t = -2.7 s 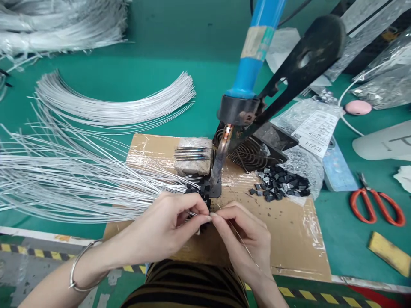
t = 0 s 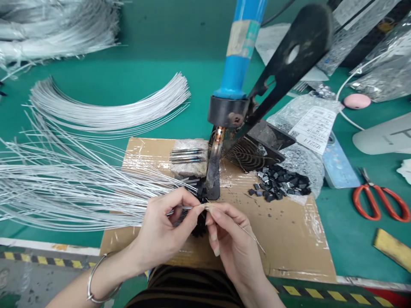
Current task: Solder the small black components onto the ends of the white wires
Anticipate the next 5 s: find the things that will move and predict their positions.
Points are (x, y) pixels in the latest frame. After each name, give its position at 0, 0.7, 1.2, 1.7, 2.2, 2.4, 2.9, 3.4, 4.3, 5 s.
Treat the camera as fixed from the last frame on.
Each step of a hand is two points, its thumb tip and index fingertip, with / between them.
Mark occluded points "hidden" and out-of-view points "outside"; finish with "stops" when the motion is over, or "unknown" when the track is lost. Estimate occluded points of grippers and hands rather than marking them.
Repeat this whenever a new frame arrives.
thin silver solder wire: (253, 238) (253, 237) (249, 236) (243, 224) (254, 237) (250, 237) (249, 236) (250, 236) (281, 251) (257, 237)
small black component: hidden hidden hidden hidden hidden hidden hidden hidden (252, 192) (216, 204)
right hand: (212, 207)/(207, 220) (210, 210)/(204, 209) (210, 210)/(204, 214) (212, 212)/(205, 216) (210, 207)/(204, 220) (217, 208)/(206, 210) (212, 209)/(205, 209) (213, 208)/(204, 211) (254, 193)/(254, 199) (218, 205)/(216, 205)

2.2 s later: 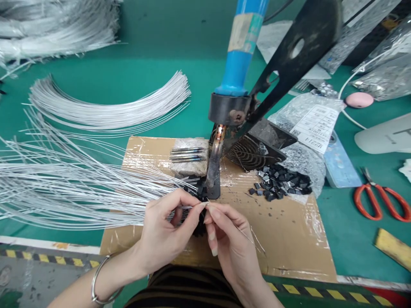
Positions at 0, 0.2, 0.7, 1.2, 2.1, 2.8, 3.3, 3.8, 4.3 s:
thin silver solder wire: (254, 237) (250, 236) (249, 235) (250, 236) (282, 251) (258, 236) (254, 232) (254, 232) (251, 233)
small black component: hidden hidden hidden hidden (252, 192) (216, 203) (212, 203) (212, 203) (209, 207)
right hand: (210, 206)/(204, 219) (217, 208)/(206, 210) (212, 209)/(205, 209) (213, 207)/(204, 210) (255, 193)/(254, 198) (219, 204)/(217, 205) (216, 203)/(214, 204) (216, 201)/(213, 205) (212, 205)/(210, 204)

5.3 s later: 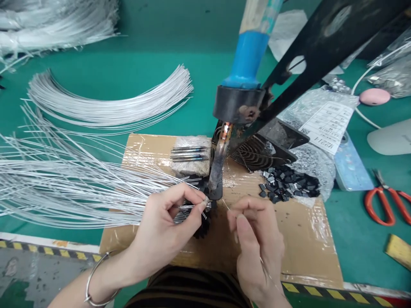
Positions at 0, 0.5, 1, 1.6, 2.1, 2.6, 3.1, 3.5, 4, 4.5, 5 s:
pair of white wires: (184, 206) (184, 198) stops
small black component: (209, 204) (211, 194) stops
left hand: (203, 207)/(203, 216) (202, 197)/(203, 205) (202, 193)/(205, 201) (203, 192)/(207, 200) (202, 193)/(204, 201) (201, 194)/(204, 202) stops
right hand: (239, 216)/(232, 213) (224, 213)/(231, 230) (225, 209)/(232, 227) (226, 208)/(232, 225) (227, 209)/(232, 227) (226, 209)/(231, 227) (225, 210)/(230, 226) (225, 209)/(228, 225) (224, 210)/(226, 225) stops

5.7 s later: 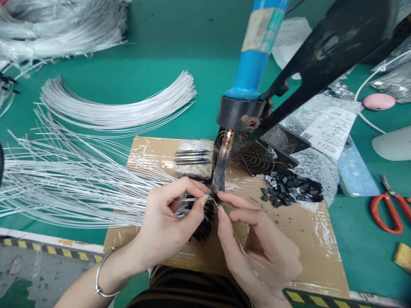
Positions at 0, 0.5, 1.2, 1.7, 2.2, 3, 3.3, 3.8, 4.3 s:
thin silver solder wire: (243, 250) (243, 250) (243, 250) (244, 253) (274, 244) (311, 233) (308, 233) (314, 235) (267, 265)
pair of white wires: (186, 199) (187, 200) (186, 201) (186, 201) (171, 195) hidden hidden hidden hidden
pair of white wires: hidden hidden hidden hidden hidden (154, 125) (155, 123) (126, 92) (154, 227)
small black component: (214, 198) (214, 197) (213, 198) (213, 198) (197, 201) hidden hidden hidden hidden
left hand: (205, 200)/(210, 209) (205, 200)/(210, 209) (204, 201)/(209, 211) (205, 199)/(209, 208) (182, 193)/(184, 196) (156, 126)/(156, 130) (155, 130)/(159, 133) (127, 105)/(136, 104) (149, 177)/(152, 175)

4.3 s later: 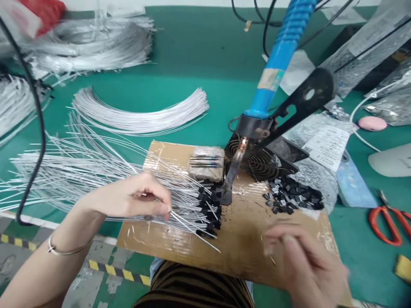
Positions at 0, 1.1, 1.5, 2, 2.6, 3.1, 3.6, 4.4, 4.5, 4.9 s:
thin silver solder wire: (272, 259) (254, 257) (260, 225) (260, 240) (257, 240) (260, 235) (262, 231) (263, 237) (263, 237) (259, 234)
pair of white wires: (175, 216) (198, 222) (202, 209) (200, 203) (199, 204) (200, 206) (199, 209) (200, 207) (200, 207) (198, 204)
left hand: (173, 172)/(172, 173) (204, 224)/(213, 226) (217, 212)/(214, 222) (217, 203)/(213, 213) (212, 203)/(215, 215) (212, 206)/(212, 219) (216, 209)/(211, 222) (212, 206)/(214, 217) (213, 206)/(214, 218) (211, 205)/(211, 214)
right hand: (275, 234)/(267, 237) (220, 227)/(223, 247) (268, 217)/(235, 215) (224, 210)/(218, 208) (222, 212)/(217, 207) (222, 211)/(218, 209) (224, 211)/(220, 218) (226, 206)/(219, 215) (225, 206)/(219, 215) (225, 209)/(219, 207)

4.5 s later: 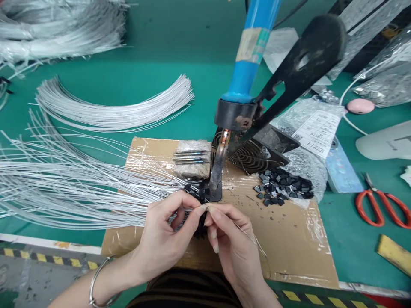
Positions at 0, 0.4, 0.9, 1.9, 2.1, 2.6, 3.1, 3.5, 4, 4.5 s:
thin silver solder wire: (252, 239) (248, 236) (247, 236) (254, 229) (254, 231) (254, 238) (254, 236) (250, 238) (317, 250) (324, 249)
pair of white wires: (186, 210) (183, 207) (184, 208) (186, 211) (186, 211) (186, 212) (186, 212) (186, 212) (179, 204) (182, 204)
small black component: hidden hidden hidden hidden hidden hidden hidden hidden (271, 201) (280, 200)
left hand: (199, 207)/(201, 219) (197, 206)/(198, 216) (199, 206)/(201, 220) (199, 210)/(201, 224) (198, 209)/(201, 221) (199, 210)/(201, 223) (200, 210)/(201, 222) (199, 210)/(200, 222) (192, 203)/(196, 204) (195, 204)/(198, 210)
right hand: (211, 208)/(205, 216) (211, 210)/(205, 209) (209, 211)/(204, 211) (212, 214)/(209, 220) (212, 213)/(208, 218) (212, 214)/(208, 219) (213, 213)/(208, 219) (212, 212)/(205, 218) (275, 203)/(273, 201) (279, 199)/(282, 201)

